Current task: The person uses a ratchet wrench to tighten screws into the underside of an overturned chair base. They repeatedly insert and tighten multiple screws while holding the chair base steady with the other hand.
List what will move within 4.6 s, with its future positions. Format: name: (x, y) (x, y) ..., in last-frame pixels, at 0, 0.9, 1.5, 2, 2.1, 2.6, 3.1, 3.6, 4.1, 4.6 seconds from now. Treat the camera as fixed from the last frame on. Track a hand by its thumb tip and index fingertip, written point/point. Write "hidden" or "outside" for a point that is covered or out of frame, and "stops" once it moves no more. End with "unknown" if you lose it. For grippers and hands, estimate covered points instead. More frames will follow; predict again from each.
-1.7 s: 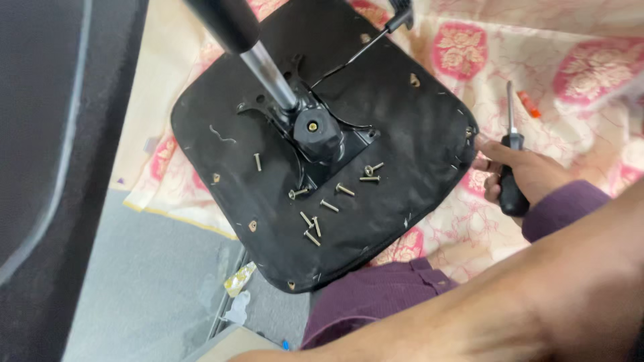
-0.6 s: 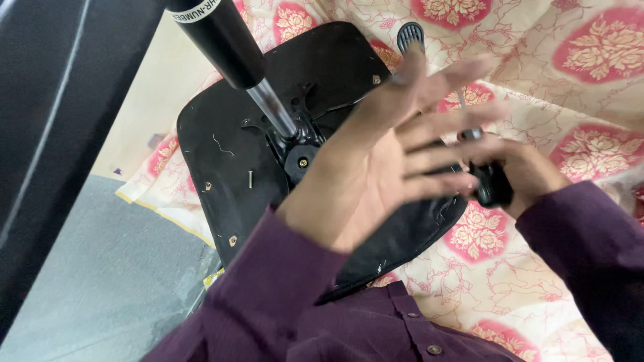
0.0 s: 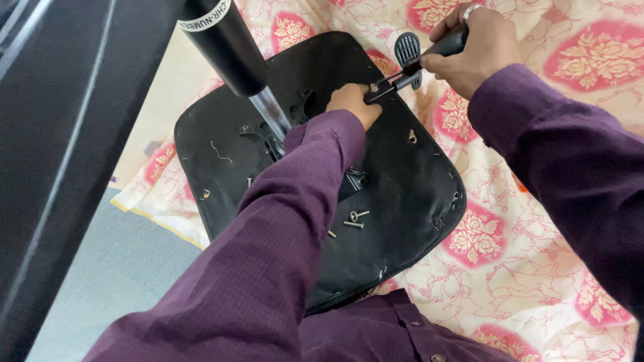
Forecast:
black-handled screwdriver: (423, 61) (407, 39) (405, 37) (408, 35) (409, 35) (414, 37) (406, 35) (411, 33) (413, 30) (419, 30)
right hand: (428, 57)/(441, 40) (421, 11)/(425, 15) (424, 7)/(423, 5) (428, 9)/(426, 9) (429, 7)/(426, 5) (440, 7)/(434, 6) (431, 3)/outside (436, 2)/outside (433, 5)/outside (438, 4)/outside

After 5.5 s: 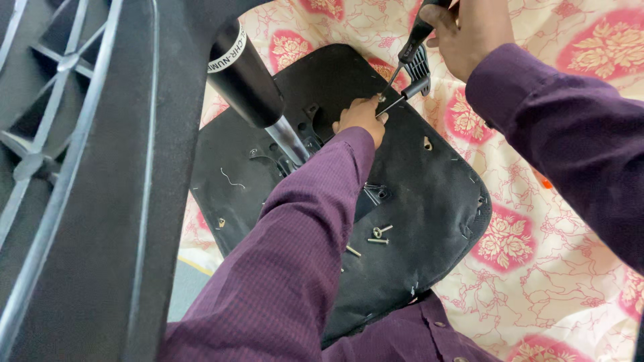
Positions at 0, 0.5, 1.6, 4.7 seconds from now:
black-handled screwdriver: (412, 46) (390, 45) (405, 55) (389, 59)
left hand: (384, 118)/(378, 96) (395, 119)/(378, 99) (389, 129)/(367, 89) (386, 129)/(375, 89)
right hand: (428, 14)/(430, 8) (388, 16)/(396, 15) (428, 44)/(434, 40) (420, 53)/(418, 51)

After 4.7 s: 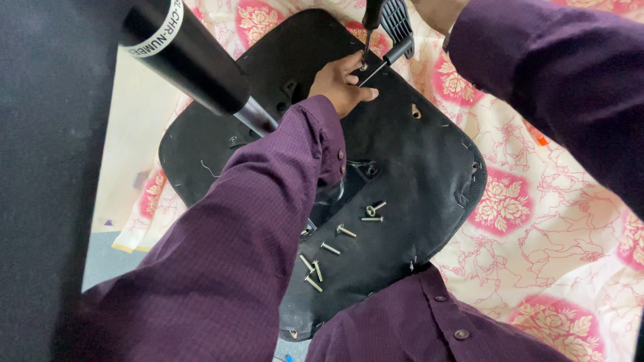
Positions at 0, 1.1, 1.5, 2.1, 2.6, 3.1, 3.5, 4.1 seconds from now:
black-handled screwdriver: (371, 17) outside outside (372, 5) (373, 5) outside (371, 2) (379, 3)
left hand: (374, 94)/(358, 52) (377, 77)/(369, 44) (373, 79)/(373, 51) (381, 76)/(376, 55) (381, 72)/(376, 57) (381, 70)/(374, 57) (379, 67)/(373, 56) (376, 70)/(365, 47)
right hand: (404, 6)/(402, 5) outside outside outside outside outside outside outside

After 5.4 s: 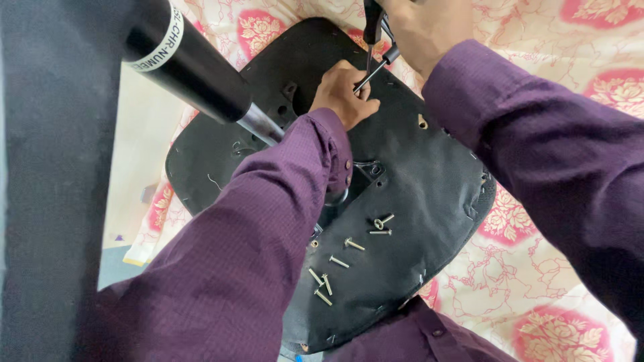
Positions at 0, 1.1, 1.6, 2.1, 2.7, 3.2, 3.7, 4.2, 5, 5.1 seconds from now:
black-handled screwdriver: hidden (388, 12) (388, 16) (373, 29) (387, 27) (391, 23) (382, 17) (382, 14) (404, 16) (406, 16)
left hand: (377, 102)/(359, 97) (389, 80)/(366, 108) (379, 78)/(367, 75) stops

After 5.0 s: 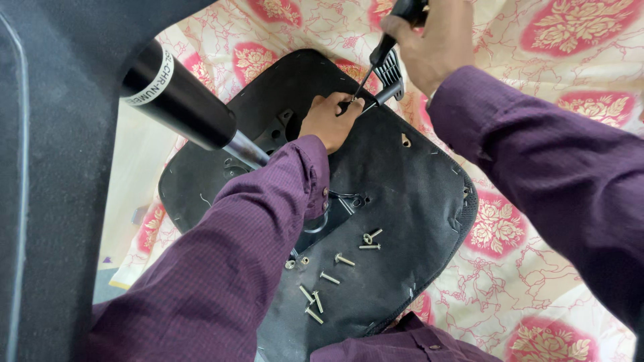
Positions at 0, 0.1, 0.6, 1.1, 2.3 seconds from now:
black-handled screwdriver: (382, 49) (384, 49) (378, 51) (373, 53) (366, 55)
left hand: (360, 102)/(349, 99) (361, 102)/(349, 99) (362, 102)/(345, 102) (361, 102)/(348, 96) (377, 113)/(350, 96)
right hand: (387, 24)/(401, 6) (391, 22)/(405, 9) (376, 28)/(392, 15) (367, 33)/(387, 15) (359, 26)/(369, 24)

